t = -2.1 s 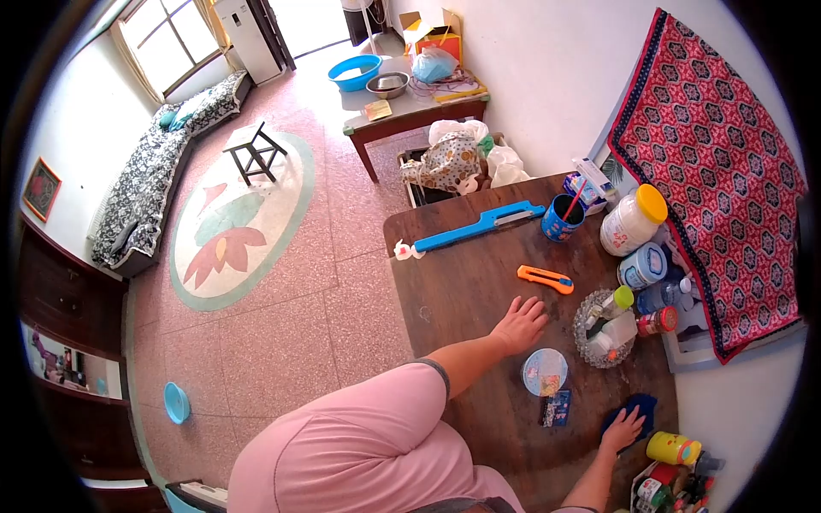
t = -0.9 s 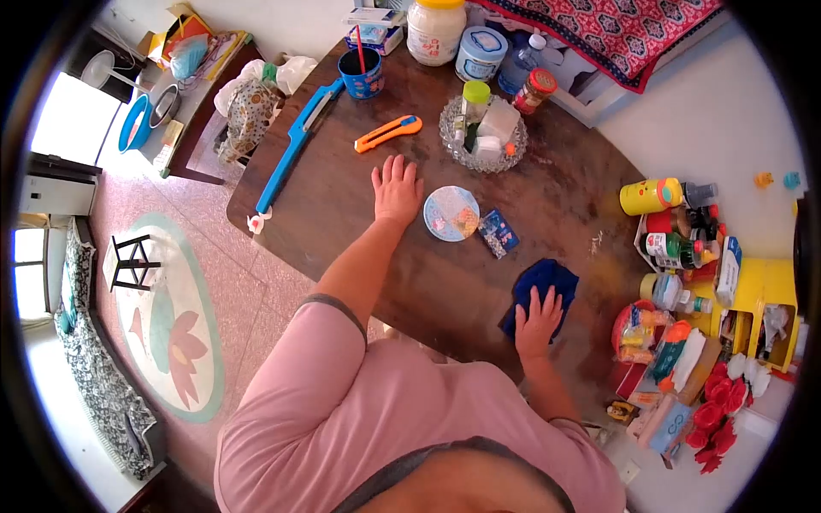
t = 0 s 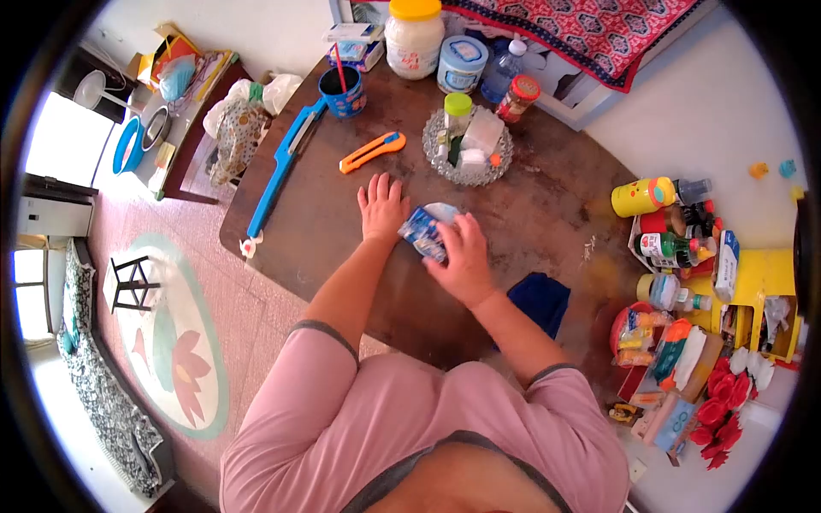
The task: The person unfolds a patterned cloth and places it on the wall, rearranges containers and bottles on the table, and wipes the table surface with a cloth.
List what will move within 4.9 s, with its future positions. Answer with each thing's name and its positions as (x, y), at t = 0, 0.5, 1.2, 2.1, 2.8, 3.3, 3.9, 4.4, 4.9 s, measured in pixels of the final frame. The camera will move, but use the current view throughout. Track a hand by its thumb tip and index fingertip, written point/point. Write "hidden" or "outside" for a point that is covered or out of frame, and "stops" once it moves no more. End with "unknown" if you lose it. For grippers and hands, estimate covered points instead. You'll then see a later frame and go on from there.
dark blue cloth: (539, 303) (539, 303) (539, 303) (539, 303) (539, 303) (545, 297) (598, 167) (619, 184) (613, 231)
small blue packet: (425, 235) (486, 200) (542, 104) stops
round plastic tub with printed lid: (443, 221) (501, 193) (548, 110) (546, 117) stops
yellow duck bottle: (643, 196) (643, 196) (643, 196) (643, 192) (591, 126) stops
right hand: (433, 258)/(444, 223) (481, 217)/(510, 189) (531, 117)/(555, 100) (637, 180)/(664, 194) (583, 146)/(618, 143) (522, 301)/(537, 281) (591, 155)/(596, 152) (614, 177)/(624, 177) (600, 227)/(622, 228)

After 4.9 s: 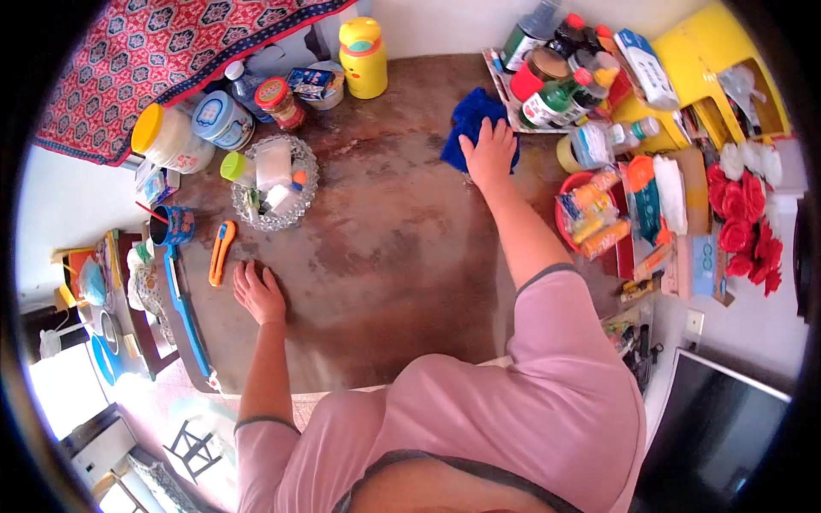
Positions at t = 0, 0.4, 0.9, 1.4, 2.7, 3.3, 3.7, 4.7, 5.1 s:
dark blue cloth: (478, 131) (502, 261) (500, 300) (500, 300) (500, 300) (500, 300) (509, 286) (524, 169) (524, 169)
red basket of snacks: (591, 214) (591, 214) (591, 214) (593, 214) (434, 78) stops
right hand: (463, 138)/(489, 119) (481, 275)/(508, 250) (605, 268)/(608, 262) (596, 247)/(600, 234) (439, 105)/(450, 97) (460, 213)/(472, 183) (484, 302)/(493, 272) (581, 151)/(619, 151) (567, 156)/(606, 154)

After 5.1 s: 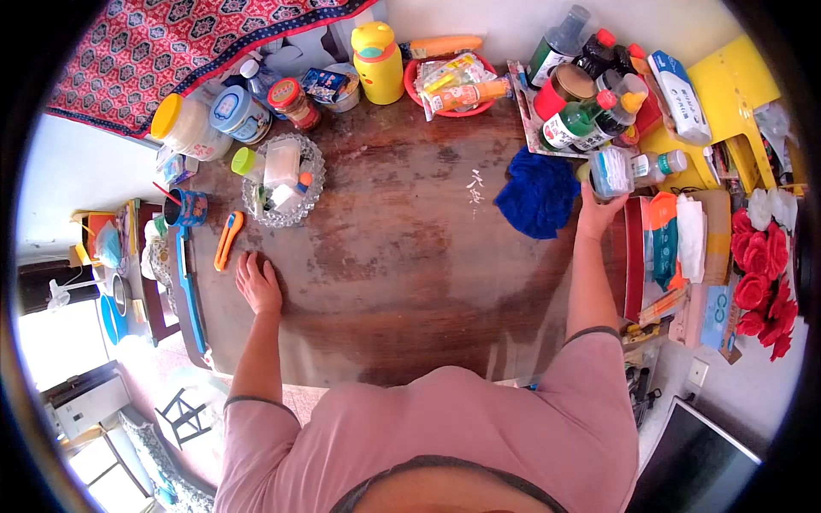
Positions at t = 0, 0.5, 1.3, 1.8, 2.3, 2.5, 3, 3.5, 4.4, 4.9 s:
dark blue cloth: (538, 194) (538, 194) (538, 194) (536, 190) (598, 196) (605, 222) (590, 341) (425, 327) (509, 249) (426, 359)
tape roll with clear box on top: (607, 173) (610, 191) (371, 114) stops
right hand: (585, 183)/(627, 186) (590, 199)/(631, 197) (358, 146)/(397, 102) (520, 181)/(545, 168) (588, 197)/(606, 185) (599, 229)/(618, 218) (574, 351)/(600, 340) (398, 356)/(408, 336) (481, 255)/(505, 239) (417, 389)/(410, 370)

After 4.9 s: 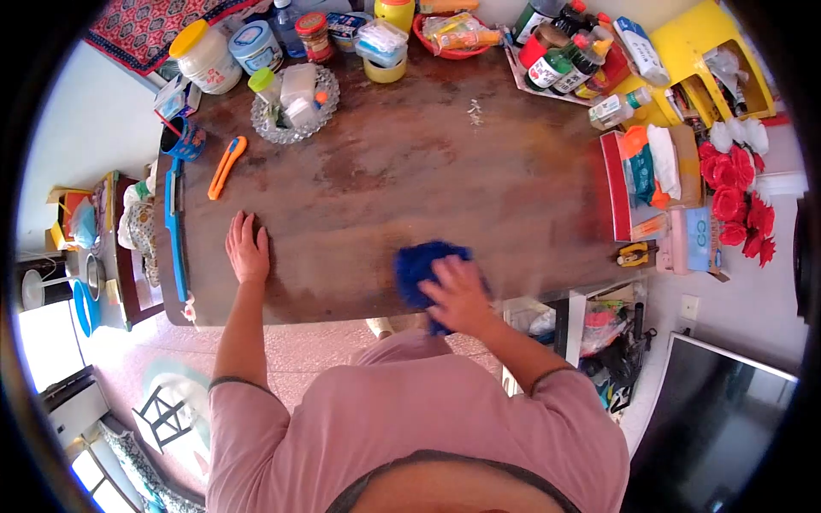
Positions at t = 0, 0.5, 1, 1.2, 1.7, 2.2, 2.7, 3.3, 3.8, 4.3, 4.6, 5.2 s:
dark blue cloth: (436, 280) (549, 144) (438, 209) (492, 126) (359, 205) (375, 229) (374, 260) (366, 284) (354, 206) (330, 225) (372, 249) (373, 245)
right hand: (433, 306)/(425, 281) (532, 135)/(552, 124) (440, 228)/(429, 202) (478, 132)/(485, 111) (364, 222)/(359, 191) (388, 238)/(395, 223) (383, 231)/(388, 231) (434, 290)/(446, 247) (490, 173)/(497, 164) (547, 226)/(548, 216) (498, 296)/(493, 287) (503, 280)/(503, 272)

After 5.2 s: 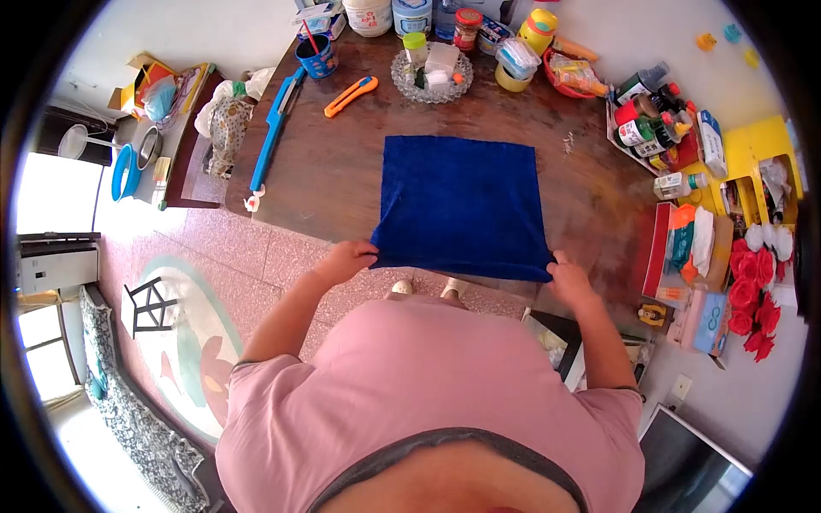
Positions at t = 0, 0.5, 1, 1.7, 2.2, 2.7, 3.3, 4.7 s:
dark blue cloth: (462, 208) (462, 207) (472, 205) (495, 130) (477, 203) (478, 200) (429, 197) (403, 189)
left hand: (373, 259)/(374, 252) (395, 215)/(387, 212) (387, 193)/(385, 195) (370, 119)/(366, 108) (379, 230)/(377, 225) (398, 196)/(396, 182) (359, 212)/(355, 203) (297, 195)/(288, 182)
right hand: (550, 280)/(552, 274) (530, 225)/(539, 225) (577, 198)/(574, 199) (629, 160)/(628, 147) (578, 247)/(580, 243) (558, 217)/(558, 215) (483, 192)/(490, 186) (379, 200)/(391, 169)

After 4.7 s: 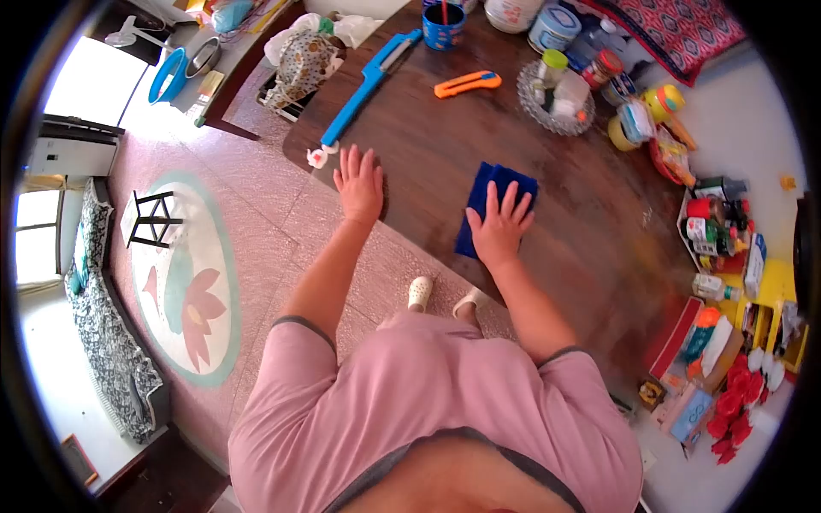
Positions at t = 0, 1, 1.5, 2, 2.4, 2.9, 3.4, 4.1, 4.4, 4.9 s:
dark blue cloth: (496, 208) (612, 291) (468, 223) (632, 277) (634, 184) (615, 249) (443, 167) (372, 186) (459, 219) (635, 272)
left hand: (380, 170)/(373, 152) (377, 172)/(376, 155) (377, 173)/(375, 155) (377, 172)/(374, 154) (374, 174)/(373, 155) (375, 172)/(374, 155) (375, 176)/(373, 157) (334, 140)/(331, 119) (384, 127)/(383, 106) (498, 109)/(501, 87)
right hand: (471, 211)/(494, 184) (600, 285)/(622, 277) (454, 240)/(463, 207) (625, 272)/(642, 262) (628, 177)/(643, 171) (595, 255)/(610, 235) (432, 181)/(426, 154) (358, 203)/(348, 178) (453, 248)/(447, 217) (625, 272)/(641, 259)

